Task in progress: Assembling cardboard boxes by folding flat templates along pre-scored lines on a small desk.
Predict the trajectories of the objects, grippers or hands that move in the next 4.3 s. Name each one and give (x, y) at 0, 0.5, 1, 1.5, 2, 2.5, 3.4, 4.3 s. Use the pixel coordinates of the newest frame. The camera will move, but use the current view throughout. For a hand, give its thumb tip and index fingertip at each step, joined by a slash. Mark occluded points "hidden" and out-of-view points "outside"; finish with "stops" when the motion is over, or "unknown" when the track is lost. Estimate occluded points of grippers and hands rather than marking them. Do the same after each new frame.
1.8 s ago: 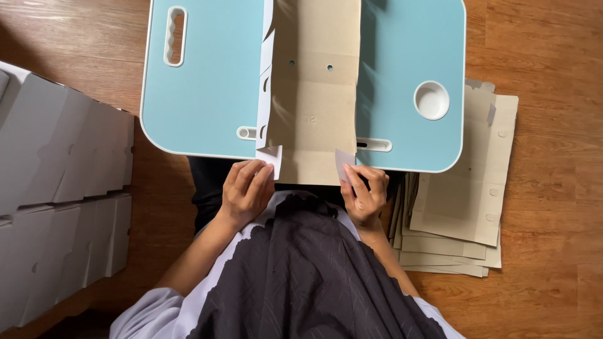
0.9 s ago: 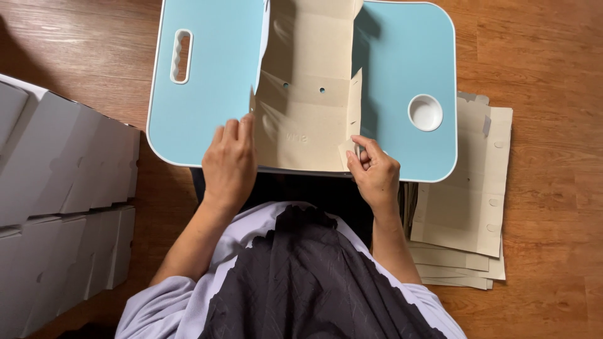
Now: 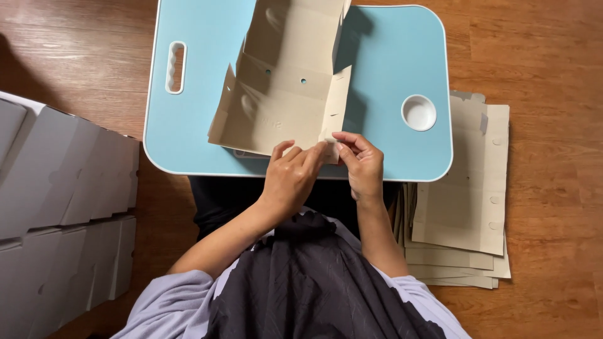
white cardboard box folded from a template: (285, 80) (282, 78) (279, 79) (278, 78) (277, 79) (278, 78) (282, 78) (300, 76)
left hand: (319, 158)/(321, 146) (309, 146)/(313, 129) (309, 142)/(312, 128) (307, 139)/(309, 129) (307, 139)/(310, 130) (307, 138)/(311, 130) (315, 135)/(319, 129) (240, 107)/(243, 85)
right hand: (338, 143)/(336, 130) (324, 136)/(328, 123) (319, 132)/(324, 121) (313, 132)/(320, 117) (314, 129)/(316, 119) (316, 127)/(317, 119) (325, 126)/(333, 120) (363, 122)/(359, 116)

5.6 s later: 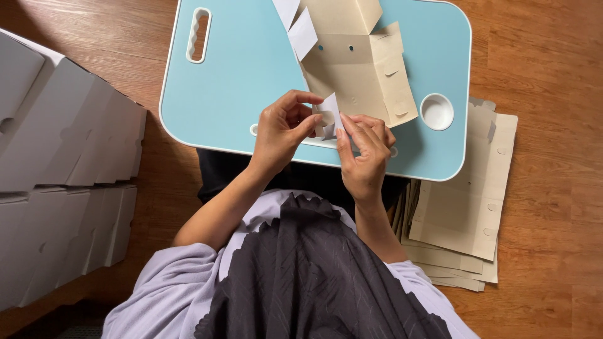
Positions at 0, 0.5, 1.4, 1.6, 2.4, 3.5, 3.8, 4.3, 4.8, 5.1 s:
white cardboard box folded from a template: (347, 64) (331, 48) (321, 47) (320, 41) (315, 47) (317, 48) (314, 47) (332, 52) stops
left hand: (323, 116)/(322, 99) (309, 114)/(304, 96) (374, 28)/(366, 22) (382, 39)/(376, 41) (346, 60)/(355, 61) (349, 78)/(363, 65) (355, 72)/(362, 63) (317, 43)/(338, 25) (279, 61)/(266, 67) (270, 69)/(262, 73)
right hand: (338, 130)/(341, 113) (303, 140)/(304, 125) (383, 77)/(384, 100) (370, 75)/(389, 98) (369, 72)/(367, 72) (367, 71)/(366, 83) (376, 59)/(371, 65) (378, 68)/(377, 65) (314, 46)/(294, 33) (290, 37)/(277, 46)

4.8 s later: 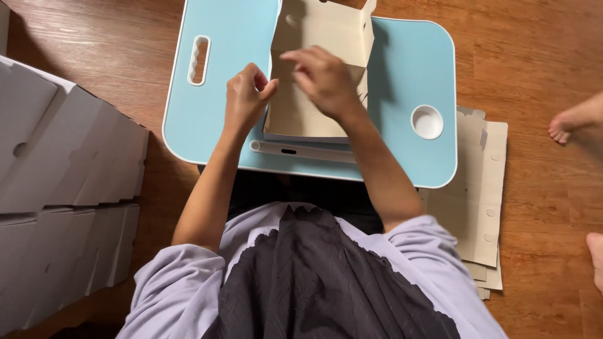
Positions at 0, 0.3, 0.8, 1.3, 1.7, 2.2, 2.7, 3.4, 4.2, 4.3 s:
white cardboard box folded from a template: (318, 75) (321, 74) (321, 78) (334, 87) (338, 89) (337, 90) (331, 93) (329, 89) (321, 83) (319, 83)
left hand: (272, 83)/(261, 89) (264, 92)/(256, 95) (259, 99)/(253, 106) (279, 105)/(272, 86) (289, 107)/(280, 87) (288, 101)/(286, 96) (263, 52)/(258, 52) (313, 86)/(314, 65) (359, 88)/(366, 90) (360, 93)/(369, 94)
right hand: (304, 69)/(285, 58) (282, 62)/(270, 70) (295, 50)/(278, 61) (305, 103)/(299, 80) (304, 107)/(302, 92) (296, 112)/(288, 95) (410, 41)/(404, 37) (358, 95)/(415, 57) (366, 121)/(397, 90) (372, 115)/(391, 99)

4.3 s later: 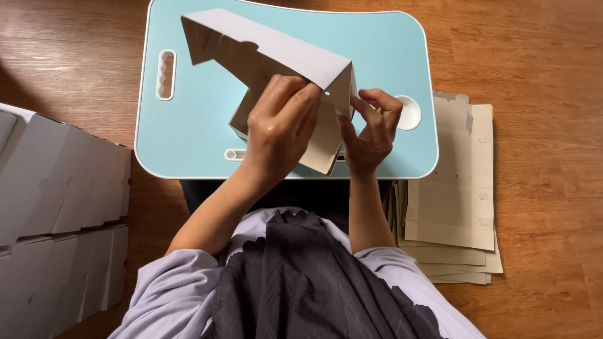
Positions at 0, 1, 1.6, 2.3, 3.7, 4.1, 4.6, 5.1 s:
white cardboard box folded from a template: (283, 85) (282, 83) (276, 78) (310, 88) (341, 98) stops
left hand: (314, 91)/(322, 92) (326, 90)/(330, 88) (331, 105)/(344, 91) (273, 96)/(240, 39) (293, 106)/(298, 100) (298, 106)/(295, 106) (302, 98)/(294, 105) (292, 108)/(284, 102)
right hand: (335, 112)/(353, 94) (347, 98)/(344, 97) (337, 102)/(345, 95) (389, 81)/(394, 68) (321, 107)/(319, 99) (315, 108)/(314, 102) (319, 114)/(312, 112) (317, 107)/(319, 105)

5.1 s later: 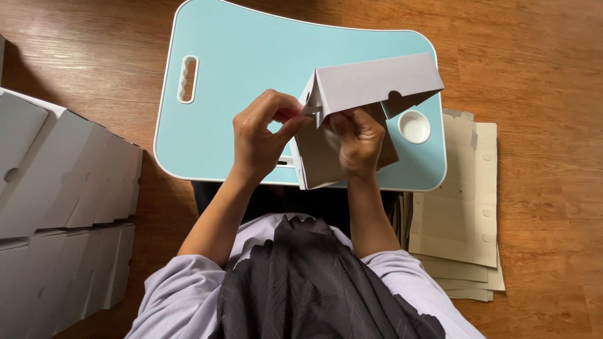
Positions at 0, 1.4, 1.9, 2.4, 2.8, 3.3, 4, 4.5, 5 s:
white cardboard box folded from a template: (360, 108) (324, 76) (319, 91) (317, 108) (317, 108) (324, 111) stops
left hand: (312, 115)/(305, 109) (257, 67)/(266, 65) (257, 69)/(273, 55) (241, 71)/(243, 40) (255, 111)/(245, 83) (280, 131)/(270, 93) (263, 129)/(275, 92) (259, 125)/(269, 92) (261, 118)/(270, 88)
right hand: (334, 115)/(335, 113) (378, 77)/(367, 75) (365, 86)/(368, 78) (395, 101)/(400, 69) (363, 146)/(382, 110) (359, 153)/(392, 116) (361, 152)/(393, 127) (365, 149)/(388, 126) (382, 141)/(386, 133)

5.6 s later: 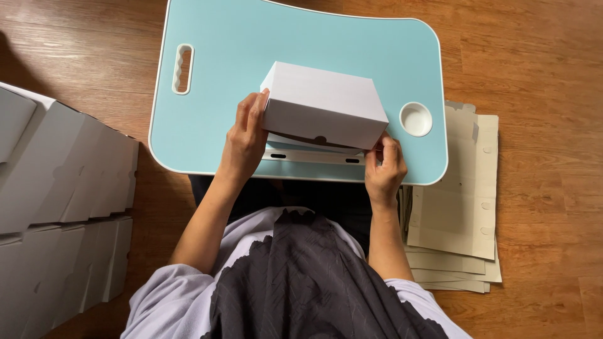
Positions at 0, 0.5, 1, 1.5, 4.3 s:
left hand: (260, 117)/(266, 89) (258, 122)/(264, 98) (256, 122)/(255, 93) (284, 133)/(281, 106) unknown
right hand: (378, 141)/(381, 134) (366, 149)/(374, 134) (390, 151)/(396, 125) (346, 142)/(350, 120) unknown

